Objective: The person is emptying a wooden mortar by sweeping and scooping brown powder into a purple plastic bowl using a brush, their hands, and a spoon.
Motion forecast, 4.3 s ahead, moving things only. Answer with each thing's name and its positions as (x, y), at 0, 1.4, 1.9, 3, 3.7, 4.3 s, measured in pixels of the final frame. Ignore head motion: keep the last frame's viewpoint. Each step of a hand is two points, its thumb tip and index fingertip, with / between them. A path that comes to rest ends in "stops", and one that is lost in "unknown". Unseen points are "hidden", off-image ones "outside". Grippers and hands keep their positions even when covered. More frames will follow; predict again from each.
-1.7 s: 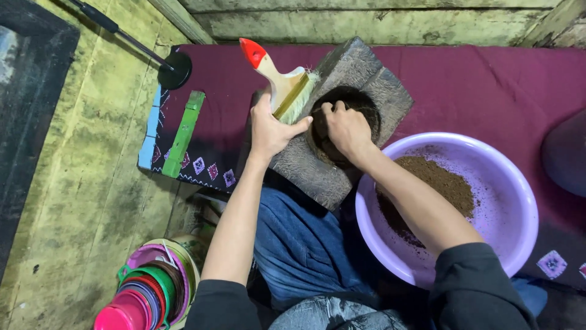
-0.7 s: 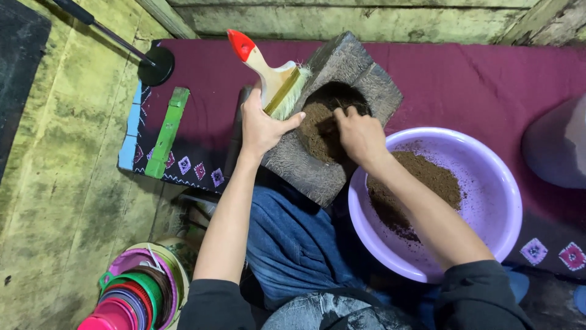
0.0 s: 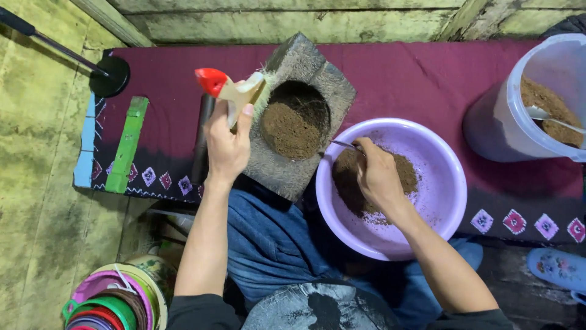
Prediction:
wooden brush with red-tipped handle: (234, 93) (207, 94) stops
small metal spoon: (342, 144) (296, 127) (294, 126) (300, 131) (360, 156) (312, 134)
left hand: (253, 101)/(248, 98) (229, 108)/(213, 89) (227, 108)/(214, 90) (225, 106)/(214, 90) (226, 103)/(215, 90) (233, 105)/(218, 91)
right hand: (358, 157)/(349, 145) (314, 138)/(322, 134) (303, 137)/(310, 137) (307, 133)/(310, 132) (370, 159)/(363, 156) (324, 137)/(325, 139)

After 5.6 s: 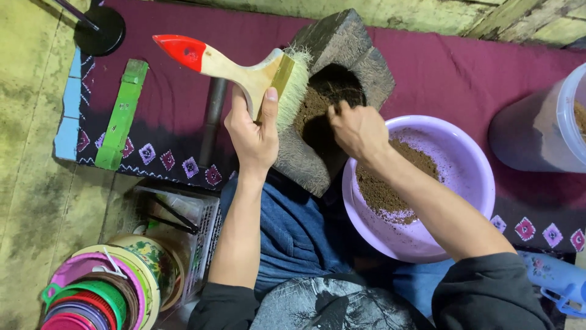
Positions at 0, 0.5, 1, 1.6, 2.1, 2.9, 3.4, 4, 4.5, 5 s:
small metal spoon: (322, 114) (319, 115) (337, 106) (338, 114) (327, 120) (329, 110) (326, 120) (327, 113) (340, 106) (319, 92)
right hand: (344, 123)/(339, 110) (340, 122)/(334, 110) (355, 112)/(348, 100) (361, 118)/(354, 105) (345, 125)/(342, 121) (346, 114)/(342, 102) (345, 125)/(339, 118) (346, 120)/(340, 116) (358, 112)/(351, 106) (344, 99)/(339, 92)

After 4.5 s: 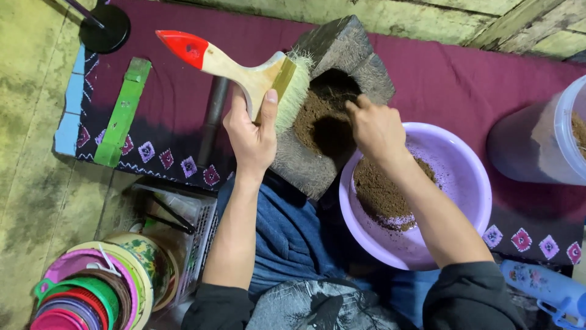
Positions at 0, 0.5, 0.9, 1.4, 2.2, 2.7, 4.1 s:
wooden brush with red-tipped handle: (245, 75) (244, 76) (246, 79) (245, 79) (249, 77) (263, 84) (259, 78)
small metal spoon: (340, 110) (319, 95) (326, 119) (323, 130) (402, 181) (331, 91) (341, 129)
left hand: (274, 93)/(258, 71) (273, 96)/(259, 73) (274, 96)/(260, 75) (272, 95)/(256, 73) (279, 93)/(267, 77) (289, 100)/(274, 89) (286, 96)/(275, 83)
right hand: (358, 116)/(351, 110) (345, 103)/(339, 96) (336, 125)/(345, 133) (343, 129)/(342, 135) (427, 188)/(419, 176) (354, 104)/(349, 95) (353, 137)/(353, 141)

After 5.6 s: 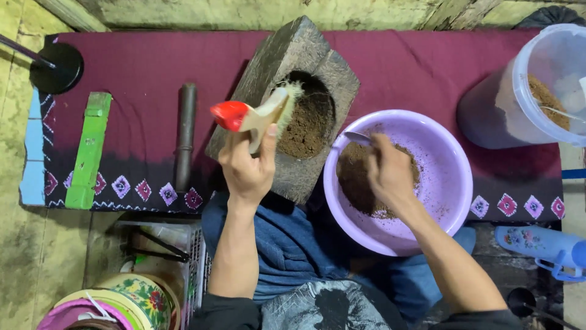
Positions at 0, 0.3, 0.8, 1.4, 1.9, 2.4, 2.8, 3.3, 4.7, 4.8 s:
wooden brush with red-tipped handle: (255, 116) (346, 142) (392, 173) (378, 157) (357, 173) (403, 180) (391, 182) (316, 131) (207, 155) (202, 154)
small metal spoon: (360, 138) (404, 188) (417, 214) (423, 216) (441, 202) (444, 204) (455, 202) (445, 183) (276, 103) (272, 105)
left hand: (274, 129)/(259, 114) (334, 147)/(337, 131) (371, 165)/(387, 153) (353, 163)/(366, 144) (344, 185)/(346, 161) (384, 180)/(395, 166) (371, 191)/(385, 176) (315, 143)/(311, 124) (233, 135)/(218, 137) (227, 138)/(216, 132)
right hand: (370, 152)/(364, 143) (411, 200)/(411, 192) (424, 231)/(426, 219) (427, 229)/(427, 219) (449, 219)/(454, 207) (447, 215)/(451, 206) (455, 213)/(456, 203) (448, 196)/(446, 188) (297, 102)/(287, 89) (295, 103)/(286, 92)

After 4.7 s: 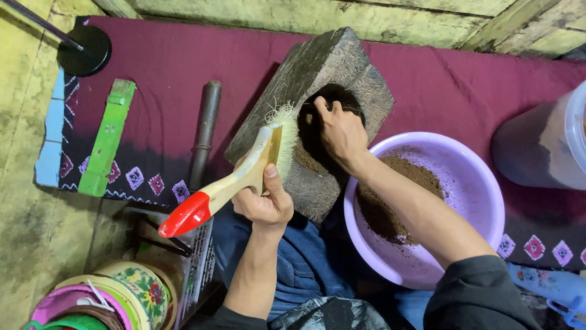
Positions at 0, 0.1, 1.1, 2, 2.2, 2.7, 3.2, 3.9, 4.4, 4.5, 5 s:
small metal spoon: (310, 117) (306, 118) (301, 110) (298, 113) (300, 110) (300, 112) (301, 130) (306, 121) (310, 116) (309, 116) (312, 120)
left hand: (272, 157)/(256, 156) (269, 163)/(256, 152) (262, 154)/(249, 158) (261, 154)/(250, 162) (262, 151)/(252, 167) (259, 153)/(250, 161) (259, 152)/(251, 162) (263, 153)/(254, 166) (264, 151)/(262, 175) (263, 151)/(262, 176) (265, 157)/(260, 177)
right hand: (333, 119)/(324, 104) (331, 119)/(322, 107) (324, 119)/(317, 108) (322, 125)/(319, 112) (325, 120)/(325, 108) (318, 119)/(313, 108) (325, 134)/(319, 122) (317, 108)/(321, 103) (324, 119)/(321, 111) (324, 120)/(321, 111) (330, 130)/(332, 130)

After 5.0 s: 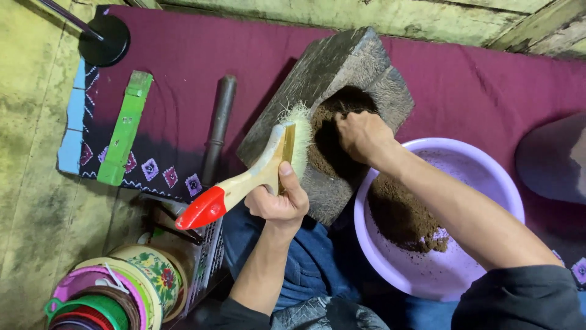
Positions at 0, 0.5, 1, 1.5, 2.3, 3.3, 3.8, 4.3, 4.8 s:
wooden brush with red-tipped handle: (258, 172) (253, 177) (254, 177) (256, 180) (252, 176) (251, 177) (246, 175) (247, 175) (251, 175)
small metal spoon: (331, 119) hidden hidden hidden (320, 121) hidden hidden hidden (324, 141)
left hand: (282, 158)/(276, 177) (279, 162)/(269, 171) (281, 160)/(266, 165) (280, 163)/(269, 169) (279, 161)/(266, 166) (277, 165)/(266, 159) (275, 163)/(262, 165) stops
right hand: (348, 131)/(350, 131) (340, 113)/(342, 102) (344, 121)/(347, 124) (344, 121)/(343, 116) (350, 124)/(337, 114) (348, 119)/(343, 111) (330, 127)/(320, 115) (330, 117)/(324, 105) (352, 145)/(339, 137)

